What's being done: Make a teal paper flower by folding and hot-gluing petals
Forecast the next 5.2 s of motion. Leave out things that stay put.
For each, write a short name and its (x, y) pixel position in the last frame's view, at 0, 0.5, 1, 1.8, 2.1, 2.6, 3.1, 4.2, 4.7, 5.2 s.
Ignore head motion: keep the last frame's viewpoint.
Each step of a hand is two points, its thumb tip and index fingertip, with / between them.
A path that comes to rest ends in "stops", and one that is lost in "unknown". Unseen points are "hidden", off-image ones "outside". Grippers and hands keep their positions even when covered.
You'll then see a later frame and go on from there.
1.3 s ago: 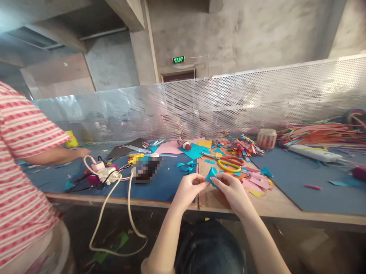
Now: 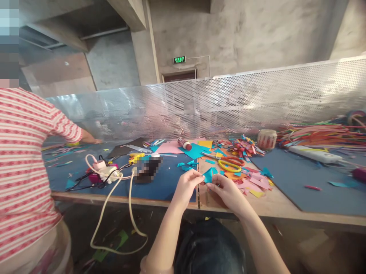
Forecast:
small folded teal paper: (209, 176) (211, 178) (212, 184) (213, 189) (213, 189) (212, 179) (208, 176) (210, 177) (209, 175) (208, 175)
left hand: (204, 177)/(203, 180) (205, 179)/(204, 182) (209, 183)/(207, 186) (210, 188)/(207, 190) (210, 187)/(206, 190) (207, 180)/(204, 184) (205, 178)/(203, 182) (207, 180)/(203, 185) (205, 180)/(205, 175) (206, 181)/(207, 175)
right hand: (206, 183)/(211, 186) (209, 179)/(211, 185) (210, 181)/(217, 188) (214, 178)/(221, 186) (217, 175)/(222, 186) (213, 178)/(215, 187) (208, 182)/(211, 172) (213, 177)/(211, 183) (212, 177)/(214, 177) (210, 181)/(209, 175)

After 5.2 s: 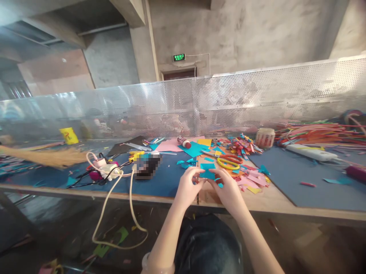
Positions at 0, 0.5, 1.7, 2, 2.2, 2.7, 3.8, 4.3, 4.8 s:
right hand: (209, 178)/(208, 172) (211, 177)/(210, 168) (212, 177)/(208, 174) (211, 176)/(210, 173) (211, 176)/(211, 175) (212, 180)/(213, 180) (210, 186)/(209, 184) (211, 190)/(205, 185) (210, 187)/(207, 185)

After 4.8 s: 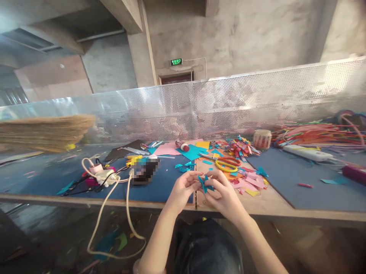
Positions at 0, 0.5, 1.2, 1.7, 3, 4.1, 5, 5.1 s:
right hand: (207, 191)/(204, 189) (205, 190)/(205, 186) (208, 186)/(207, 184) (208, 178)/(207, 183) (205, 187)/(207, 176) (209, 177)/(207, 179) stops

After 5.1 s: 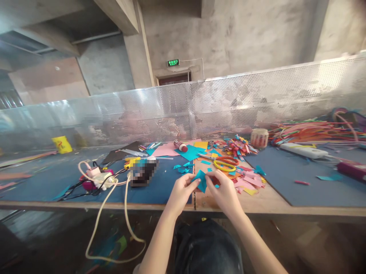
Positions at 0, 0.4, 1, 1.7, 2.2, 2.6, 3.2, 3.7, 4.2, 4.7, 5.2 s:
left hand: (201, 180)/(202, 179) (202, 182)/(201, 178) (200, 180)/(199, 177) (199, 180)/(197, 178) (203, 184)/(202, 180) (203, 185)/(202, 183) (203, 187)/(206, 186) (205, 187)/(202, 186) (203, 187)/(200, 187) (202, 185)/(200, 184) (203, 183)/(200, 184)
right hand: (208, 177)/(205, 179) (211, 176)/(207, 173) (204, 184)/(205, 182) (209, 181)/(211, 179) (207, 185)/(205, 184) (208, 185)/(206, 180) (211, 183)/(208, 184) (210, 185)/(208, 186) (211, 188)/(208, 190) (208, 185)/(207, 186) (207, 184)/(208, 183)

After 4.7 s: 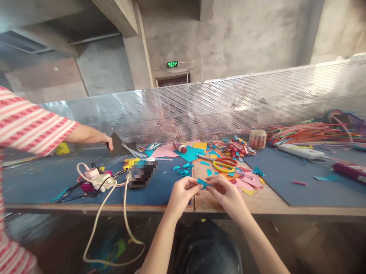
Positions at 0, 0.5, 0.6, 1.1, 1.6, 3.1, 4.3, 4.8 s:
right hand: (207, 186)/(207, 187) (206, 185)/(207, 184) (206, 185)/(208, 184) (205, 187)/(205, 181) (207, 188)/(204, 186) (205, 179)/(204, 185) (205, 187)/(210, 197) (205, 184)/(208, 190)

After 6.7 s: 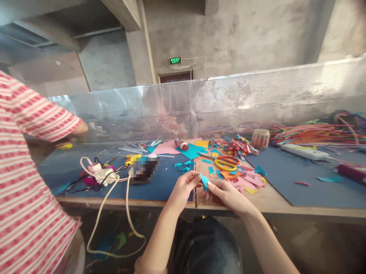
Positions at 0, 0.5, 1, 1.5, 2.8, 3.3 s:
right hand: (207, 182)/(207, 198) (207, 184)/(207, 180) (208, 182)/(206, 178) (207, 180)/(205, 173) (208, 181)/(204, 177) (209, 182)/(205, 179)

